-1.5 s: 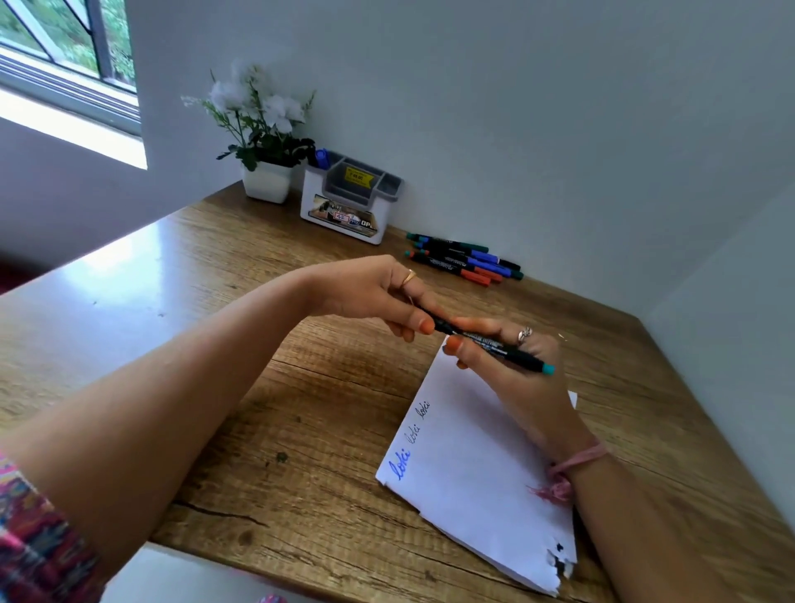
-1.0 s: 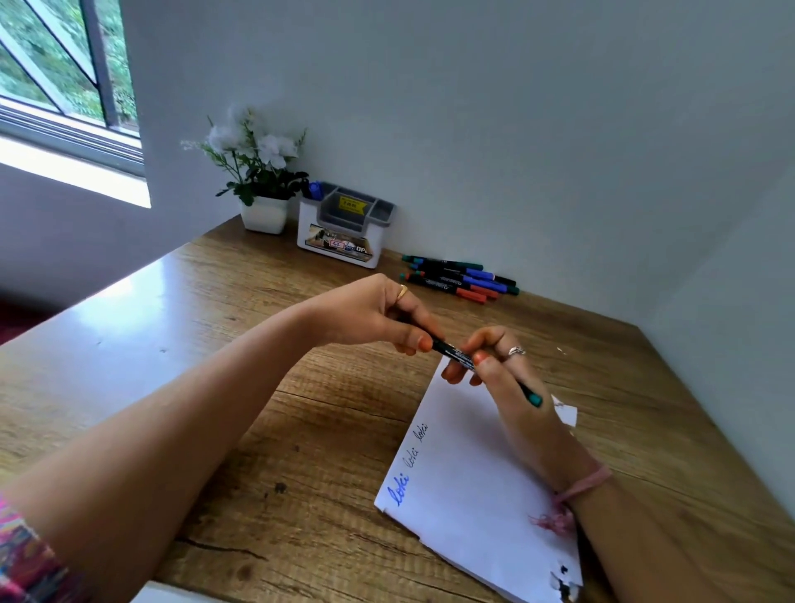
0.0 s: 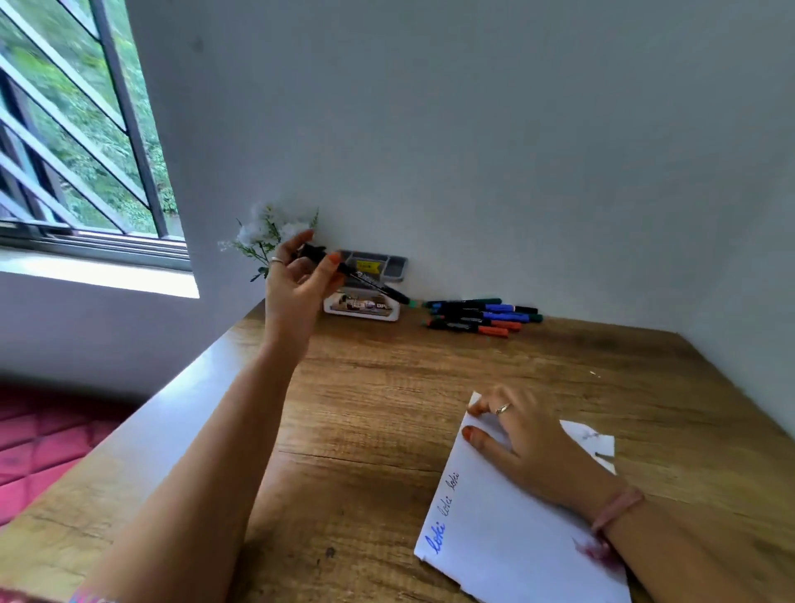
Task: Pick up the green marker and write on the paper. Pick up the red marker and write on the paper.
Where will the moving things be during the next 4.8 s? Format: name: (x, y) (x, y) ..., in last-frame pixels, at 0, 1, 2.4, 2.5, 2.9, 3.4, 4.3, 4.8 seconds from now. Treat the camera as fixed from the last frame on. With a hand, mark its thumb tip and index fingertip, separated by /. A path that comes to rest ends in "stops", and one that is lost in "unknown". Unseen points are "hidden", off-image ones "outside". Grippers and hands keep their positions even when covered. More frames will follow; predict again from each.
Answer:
black-capped marker with teal end: (360, 277) (332, 234) (336, 244) stops
red-capped marker: (468, 327) (468, 327) (466, 331) (459, 323) (441, 350) (487, 398) (539, 353) (525, 397)
left hand: (332, 258)/(316, 236) (338, 224)/(332, 219) (446, 330)/(448, 318) (442, 316)/(441, 304) (425, 303)/(426, 300) (486, 341)/(484, 336) (496, 356)/(497, 390) (465, 446)/(477, 415)
right hand: (468, 431)/(465, 408) (469, 427)/(454, 397) (473, 421)/(463, 397) (470, 419)/(465, 398) (481, 401)/(471, 388) (472, 385)/(465, 390) (526, 348)/(512, 355) (480, 422)/(472, 423)

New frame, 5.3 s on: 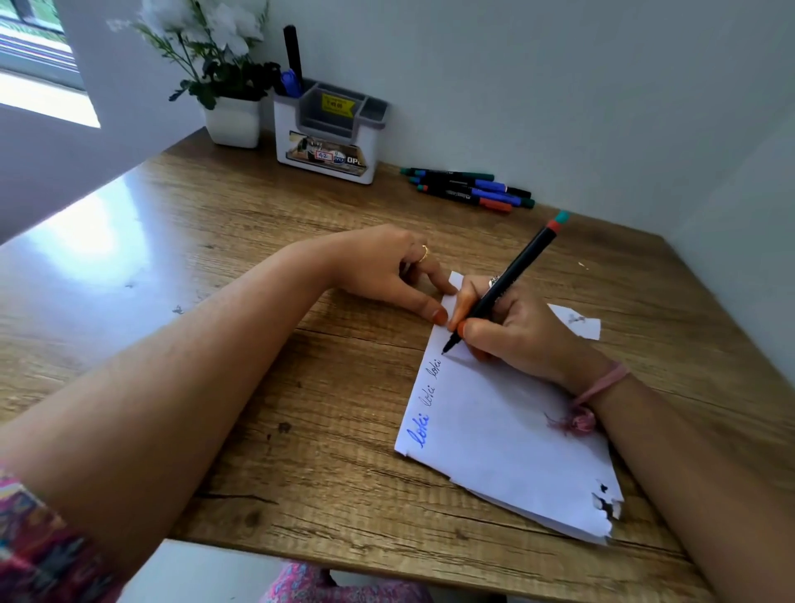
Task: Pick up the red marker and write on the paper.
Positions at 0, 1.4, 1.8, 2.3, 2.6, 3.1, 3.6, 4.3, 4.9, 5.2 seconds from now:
red-capped marker: (507, 281) (509, 278) (510, 276) (509, 274) (527, 265) (528, 275) (501, 267) (496, 249) outside outside
left hand: (444, 316)/(457, 293) (447, 313)/(456, 292) (449, 314)/(458, 292) (449, 314)/(458, 294) (439, 295)/(452, 251) (428, 255)/(453, 235) (446, 262)/(473, 241) (456, 225)/(464, 206) outside outside
right hand: (460, 329)/(456, 325) (454, 318)/(451, 318) (458, 320)/(458, 318) (453, 314)/(451, 317) (467, 297)/(466, 296) (491, 263)/(495, 252) (473, 267)/(471, 246) (503, 247)/(490, 235) (462, 295)/(448, 286) (454, 297)/(446, 288)

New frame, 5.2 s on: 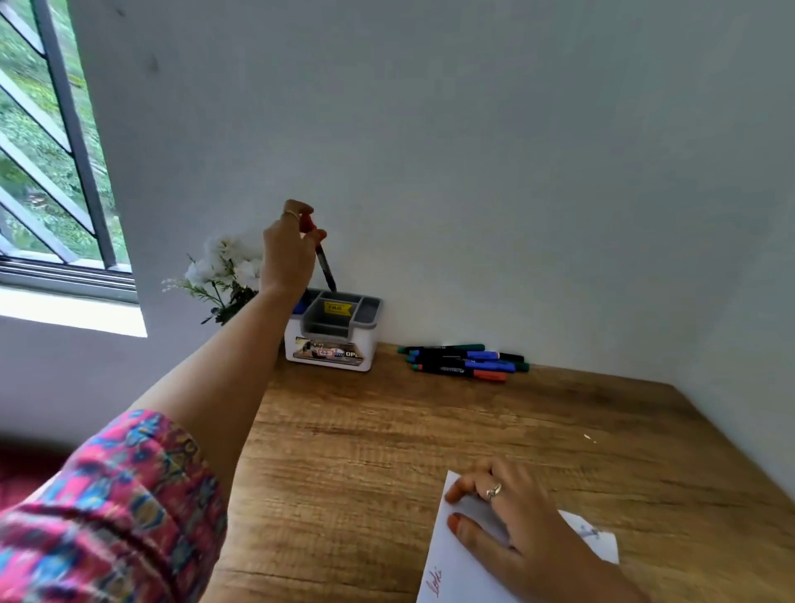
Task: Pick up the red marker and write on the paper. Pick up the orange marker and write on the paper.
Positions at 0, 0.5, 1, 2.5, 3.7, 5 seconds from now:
red-capped marker: (320, 256) (328, 279) stops
orange-red-capped marker: (460, 372) (460, 372) (460, 372) (426, 442) (532, 420) (495, 477)
left hand: (318, 226)/(307, 210) (328, 248)/(317, 228) (450, 318)/(450, 314) (434, 386)/(433, 394) (488, 441)/(494, 469) (444, 497)/(457, 484)
right hand: (445, 519)/(439, 501) (455, 524)/(438, 500) (445, 516)/(440, 496) (454, 477)/(451, 479) (508, 426)/(485, 430) (461, 530)/(457, 529)

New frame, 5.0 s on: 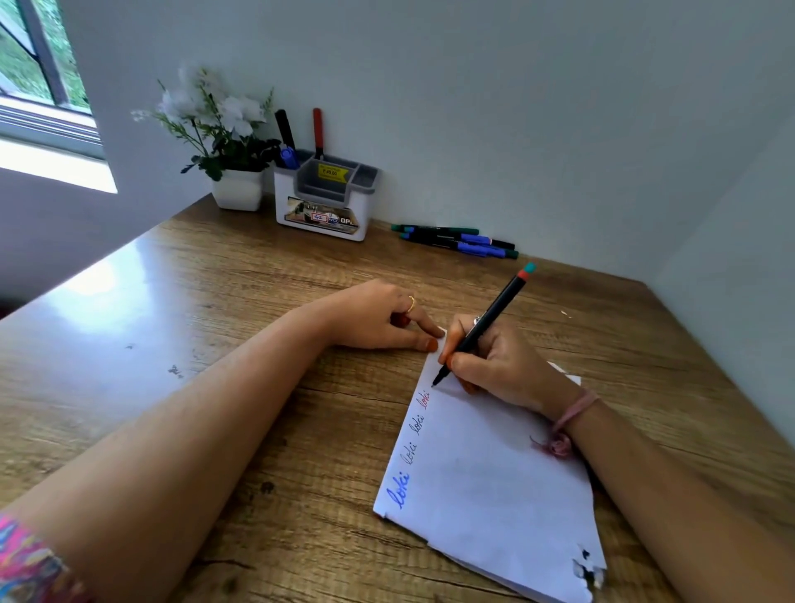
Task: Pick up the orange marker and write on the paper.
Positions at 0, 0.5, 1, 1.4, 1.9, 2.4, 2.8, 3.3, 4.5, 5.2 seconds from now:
orange-red-capped marker: (484, 323) (485, 320) (487, 318) (489, 317) (490, 315) (519, 305) (507, 318) (479, 315) (357, 166) (363, 145)
left hand: (434, 340)/(445, 334) (433, 342)/(445, 335) (434, 342)/(443, 333) (434, 342)/(443, 334) (435, 343)/(444, 335) (422, 315)/(425, 299) (420, 305)/(429, 295) (436, 305)/(457, 309) (345, 115)/(330, 99) (372, 108)/(361, 93)
right hand: (449, 361)/(447, 358) (447, 356)/(446, 354) (445, 352)/(445, 352) (446, 351)/(448, 352) (446, 346)/(448, 349) (465, 323)/(461, 321) (473, 308)/(479, 301) (455, 322)/(453, 300) (467, 346)/(467, 338) (457, 340)/(457, 337)

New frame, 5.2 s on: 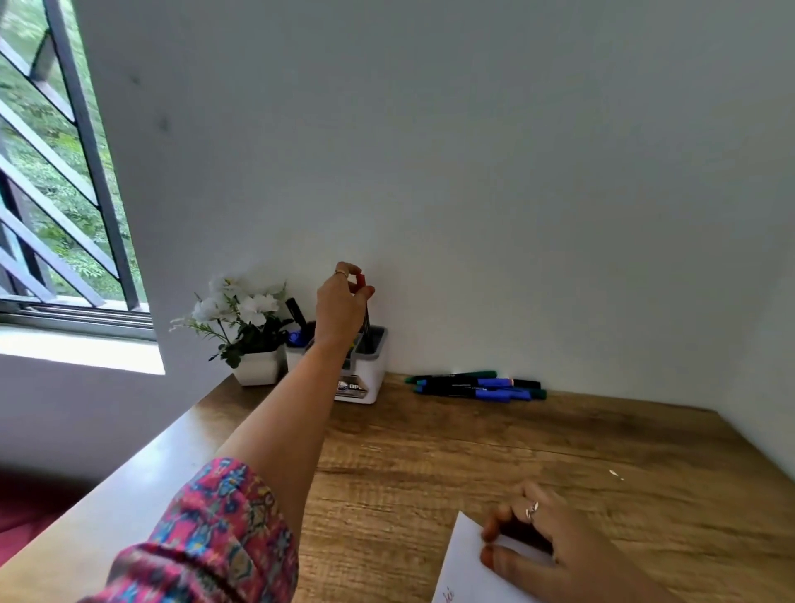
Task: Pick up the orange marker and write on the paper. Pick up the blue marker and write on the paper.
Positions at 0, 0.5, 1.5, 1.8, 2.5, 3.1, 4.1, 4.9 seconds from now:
blue-capped marker: (472, 382) (472, 382) (474, 382) (452, 376) (430, 497) (498, 477) (562, 505) (517, 501)
left hand: (369, 284)/(359, 273) (374, 294)/(362, 277) (436, 379)/(441, 366) (439, 361)/(438, 343) (432, 427)/(430, 414) (497, 487)/(491, 497) outside/(493, 570) outside/(476, 552)
right hand: (472, 548)/(476, 537) (472, 549)/(469, 524) (479, 549)/(479, 530) (481, 551)/(486, 543) (476, 517)/(472, 508) (474, 492)/(462, 505) (518, 540)/(497, 540) (475, 563)/(476, 564)

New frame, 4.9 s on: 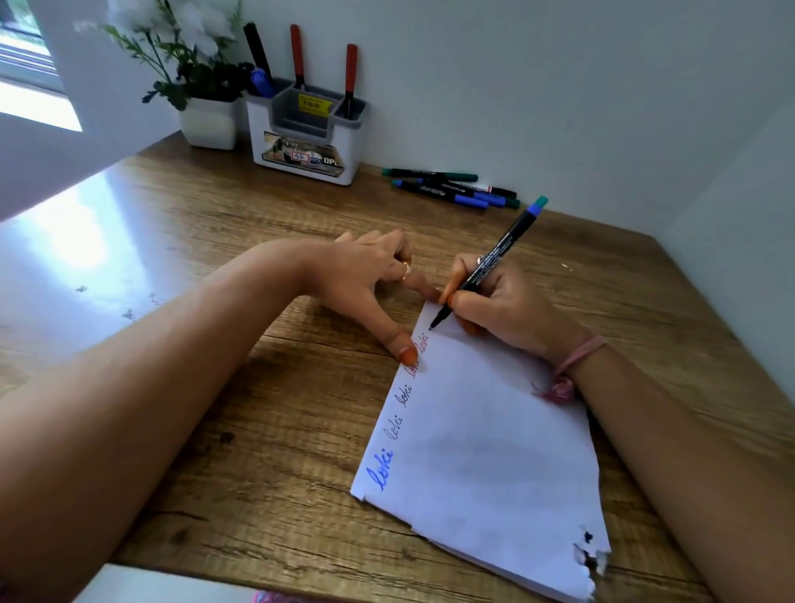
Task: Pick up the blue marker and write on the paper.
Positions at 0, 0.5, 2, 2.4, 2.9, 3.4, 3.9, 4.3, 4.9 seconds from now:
blue-capped marker: (489, 261) (492, 261) (494, 255) (521, 251) (502, 248) (478, 251) (475, 254) (377, 170) (356, 21)
left hand: (418, 359)/(446, 297) (416, 354)/(446, 298) (412, 324)/(440, 268) (385, 260)/(403, 222) (408, 245)/(418, 223) (431, 252)/(449, 232) (429, 257)/(442, 226) (341, 116)/(339, 86) outside
right hand: (447, 298)/(449, 297) (449, 295)/(451, 295) (444, 285)/(451, 289) (480, 246)/(469, 238) (472, 246)/(477, 235) (485, 235)/(453, 233) (463, 247)/(457, 235) (448, 297)/(436, 287) (452, 289)/(427, 275)

